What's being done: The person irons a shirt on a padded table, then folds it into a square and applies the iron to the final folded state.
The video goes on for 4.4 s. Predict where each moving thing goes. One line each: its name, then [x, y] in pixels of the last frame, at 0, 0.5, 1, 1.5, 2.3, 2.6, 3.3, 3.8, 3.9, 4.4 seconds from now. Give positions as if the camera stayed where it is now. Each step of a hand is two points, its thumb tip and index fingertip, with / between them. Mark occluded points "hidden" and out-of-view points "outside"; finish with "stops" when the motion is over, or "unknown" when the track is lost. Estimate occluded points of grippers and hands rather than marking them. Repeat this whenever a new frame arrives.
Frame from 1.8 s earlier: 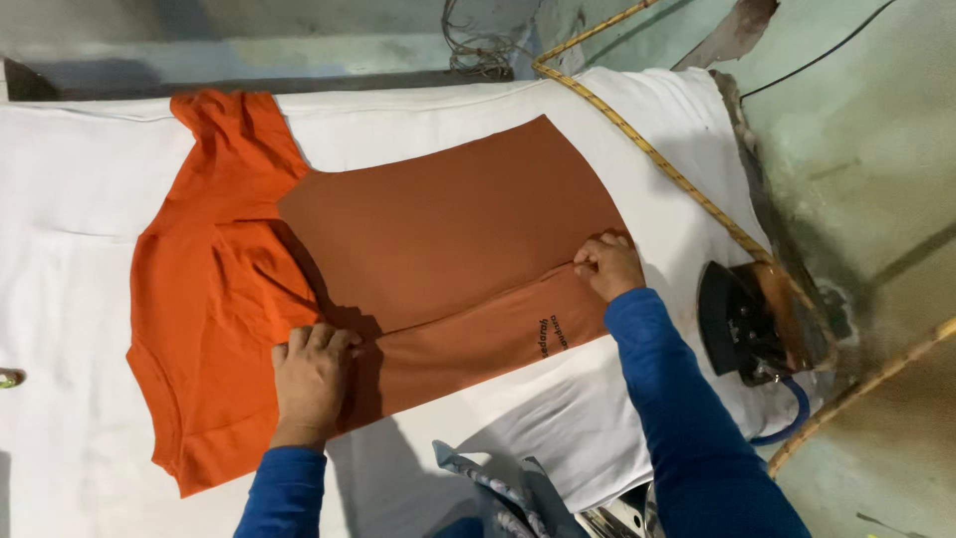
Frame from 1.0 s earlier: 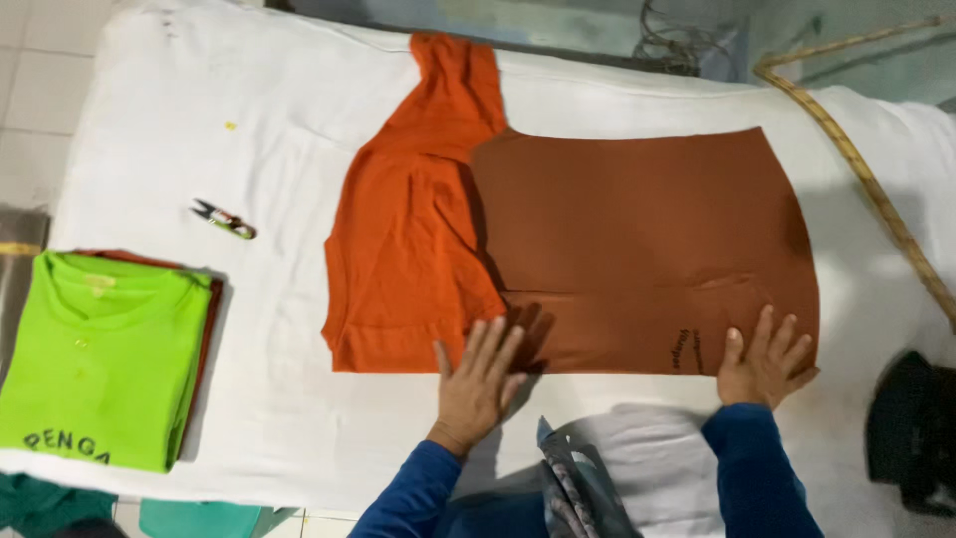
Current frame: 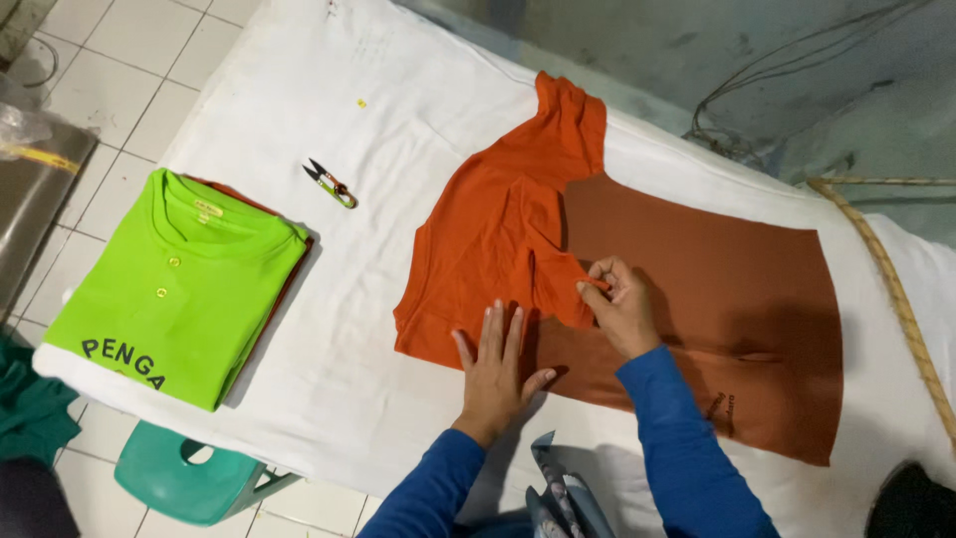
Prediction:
orange and brown long-sleeve shirt: [615, 291] [648, 283] [661, 294] [661, 295] [643, 287] [622, 286] [624, 288] [620, 295] [620, 293] [630, 283]
left hand: [557, 374]/[523, 314] [552, 317]/[544, 276] [545, 339]/[530, 310] [502, 363]/[545, 337] [530, 347]/[539, 331] [484, 323]/[472, 292] [440, 323]/[440, 319] [444, 341]/[450, 326] [439, 345]/[448, 331] [560, 346]/[543, 299]
right hand: [581, 297]/[590, 288] [592, 312]/[574, 288] [590, 347]/[590, 341] [606, 335]/[583, 313] [570, 347]/[564, 289] [674, 240]/[658, 214] [843, 54]/[847, 40] [837, 400]/[844, 382] [818, 407]/[813, 401] [652, 301]/[644, 290]

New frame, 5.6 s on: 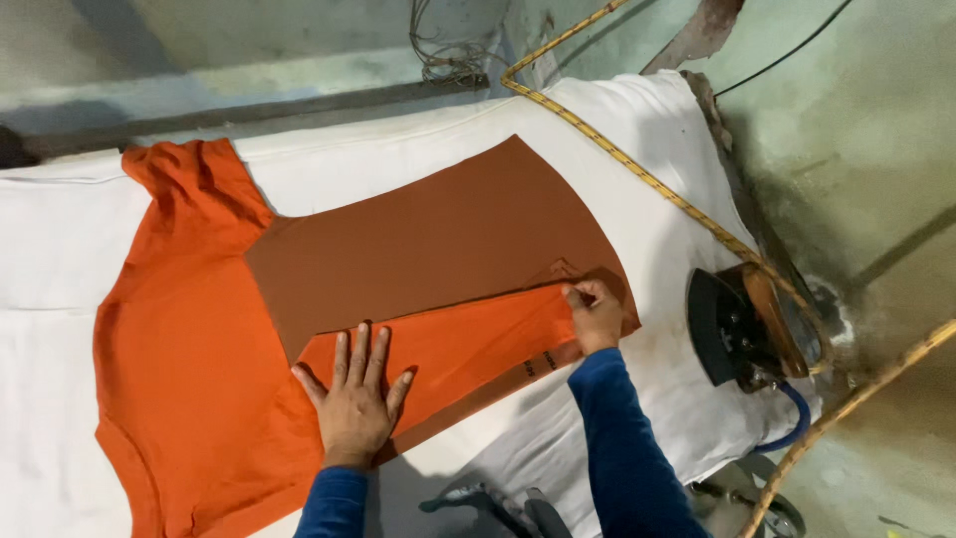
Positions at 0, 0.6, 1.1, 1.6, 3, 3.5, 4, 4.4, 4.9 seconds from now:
orange and brown long-sleeve shirt: [366, 321] [367, 321] [381, 319] [372, 333] [385, 363] [374, 369] [372, 375] [380, 370] [381, 371]
left hand: [412, 386]/[387, 339] [457, 378]/[428, 327] [406, 426]/[376, 378] [266, 489]/[222, 453] [112, 397]/[122, 393] [120, 393]/[125, 380] [81, 403]/[102, 393] [212, 400]/[154, 364] [320, 396]/[263, 358]
right hand: [565, 297]/[571, 303] [559, 316]/[568, 302] [513, 334]/[532, 291] [513, 330]/[533, 287] [551, 316]/[518, 287] [296, 236]/[303, 201] [388, 462]/[370, 455] [333, 518]/[337, 524] [579, 311]/[572, 289]

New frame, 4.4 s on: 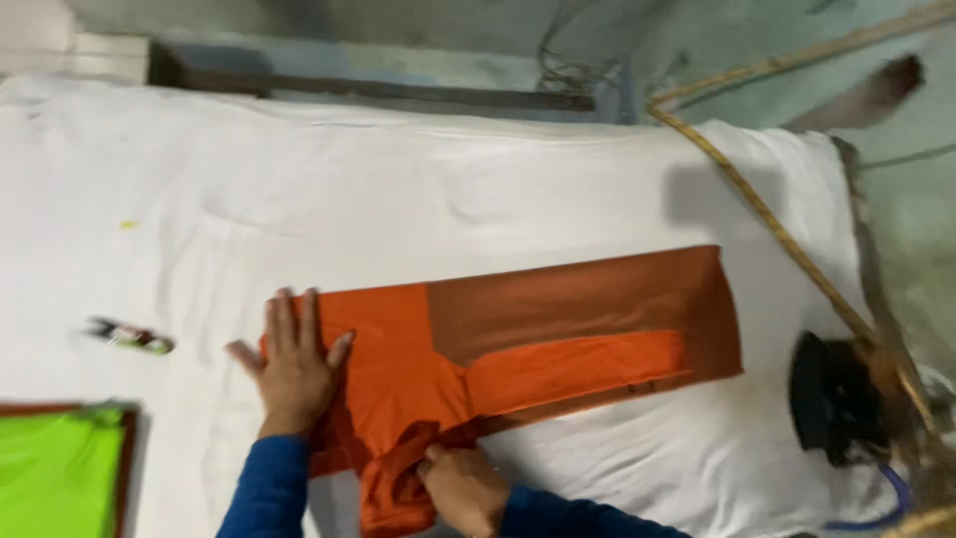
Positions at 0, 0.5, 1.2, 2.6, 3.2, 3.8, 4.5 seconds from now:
orange and brown long-sleeve shirt: [493, 351] [498, 352] [490, 342] [503, 369] [501, 351] [490, 353] [502, 360]
left hand: [348, 346]/[305, 303] [451, 363]/[403, 317] [445, 360]/[398, 316] [232, 499]/[229, 479] [265, 323]/[261, 319] [302, 350]/[303, 338] [279, 392]/[309, 370]
right hand: [430, 479]/[427, 487] [680, 336]/[677, 313] [698, 244]/[697, 248] [341, 483]/[348, 460] [376, 478]/[371, 478] [423, 466]/[419, 458] [614, 421]/[621, 413]

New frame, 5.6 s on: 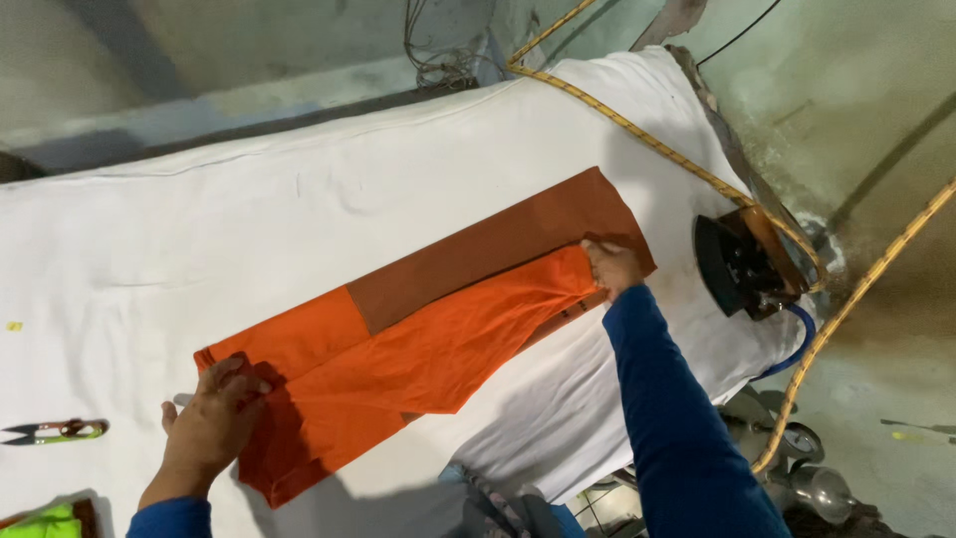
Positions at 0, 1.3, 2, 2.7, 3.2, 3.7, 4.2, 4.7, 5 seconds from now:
orange and brown long-sleeve shirt: [433, 332] [441, 323] [438, 326] [447, 314] stops
left hand: [257, 412]/[270, 401] [280, 368]/[265, 369] [475, 352]/[417, 308] [469, 346]/[405, 309] [287, 339]/[226, 339] [317, 335]/[228, 332] [420, 328]/[346, 316] [515, 310]/[534, 298] [561, 343]/[532, 295]
right hand: [583, 249]/[586, 255] [595, 229]/[591, 226] [578, 223]/[581, 212] [532, 254]/[540, 219] [539, 254]/[547, 221] [418, 403]/[390, 372] [546, 263]/[548, 227] [733, 236]/[759, 207] [754, 278]/[777, 256]

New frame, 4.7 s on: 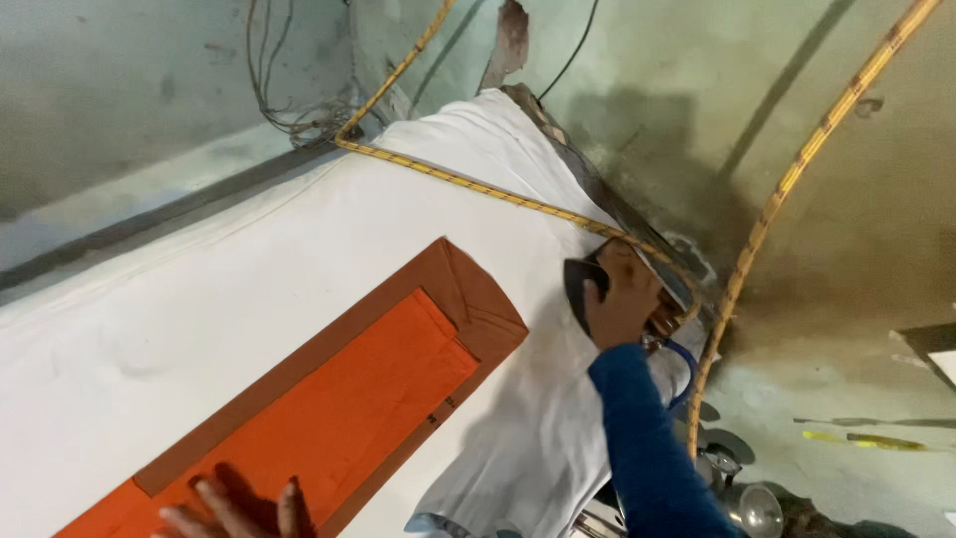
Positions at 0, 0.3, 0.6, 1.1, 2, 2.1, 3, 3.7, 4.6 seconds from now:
orange and brown long-sleeve shirt: [284, 456] [284, 456] [284, 456] [307, 439] [276, 463] [284, 461] [275, 470] stops
black iron with wooden handle: [620, 296] [616, 305] [596, 288] [343, 447] [290, 530] [299, 531] [373, 460] [442, 407] [572, 299]
left hand: [322, 475]/[308, 489] [417, 467]/[371, 422] [399, 481]/[362, 431] outside outside outside outside outside [329, 498]/[275, 476]
right hand: [587, 292]/[604, 259] [626, 321]/[648, 289] [607, 314]/[620, 278] [334, 484]/[310, 422] outside outside [386, 473]/[385, 464] [463, 414]/[470, 417] [590, 309]/[597, 282]

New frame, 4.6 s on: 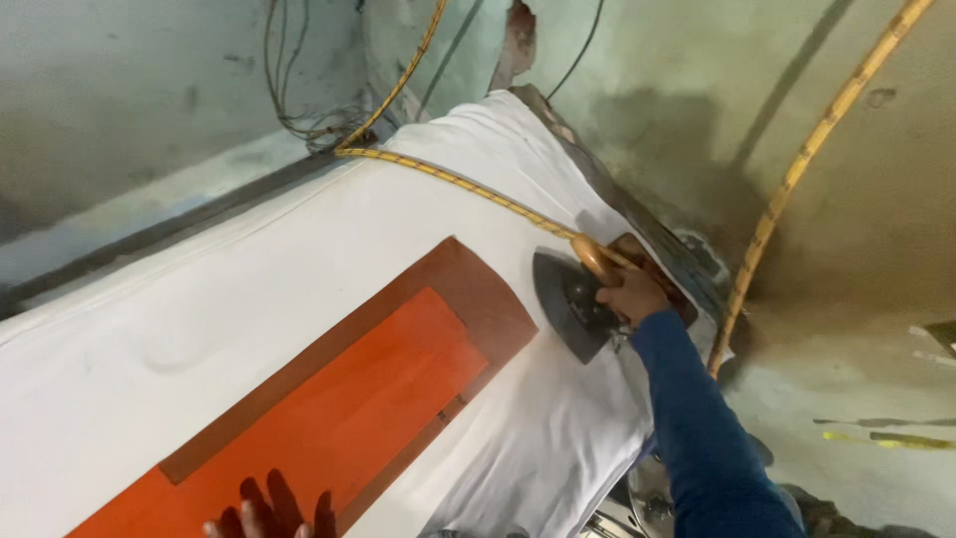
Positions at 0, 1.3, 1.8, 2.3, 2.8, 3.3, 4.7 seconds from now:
orange and brown long-sleeve shirt: [291, 448] [300, 459] [215, 528] [235, 513] [221, 523] [234, 518] outside
black iron with wooden handle: [583, 296] [638, 295] [638, 295] [638, 295] [638, 295] [638, 295] hidden
left hand: [342, 490]/[291, 468] [403, 375]/[385, 342] [191, 470]/[249, 440] [286, 463]/[232, 452] [359, 458]/[299, 435] [373, 482]/[309, 458] outside
right hand: [600, 305]/[608, 279] [435, 373]/[442, 313] [328, 429]/[307, 383] [335, 377]/[326, 337] [410, 398]/[410, 356] [445, 427]/[460, 415] outside

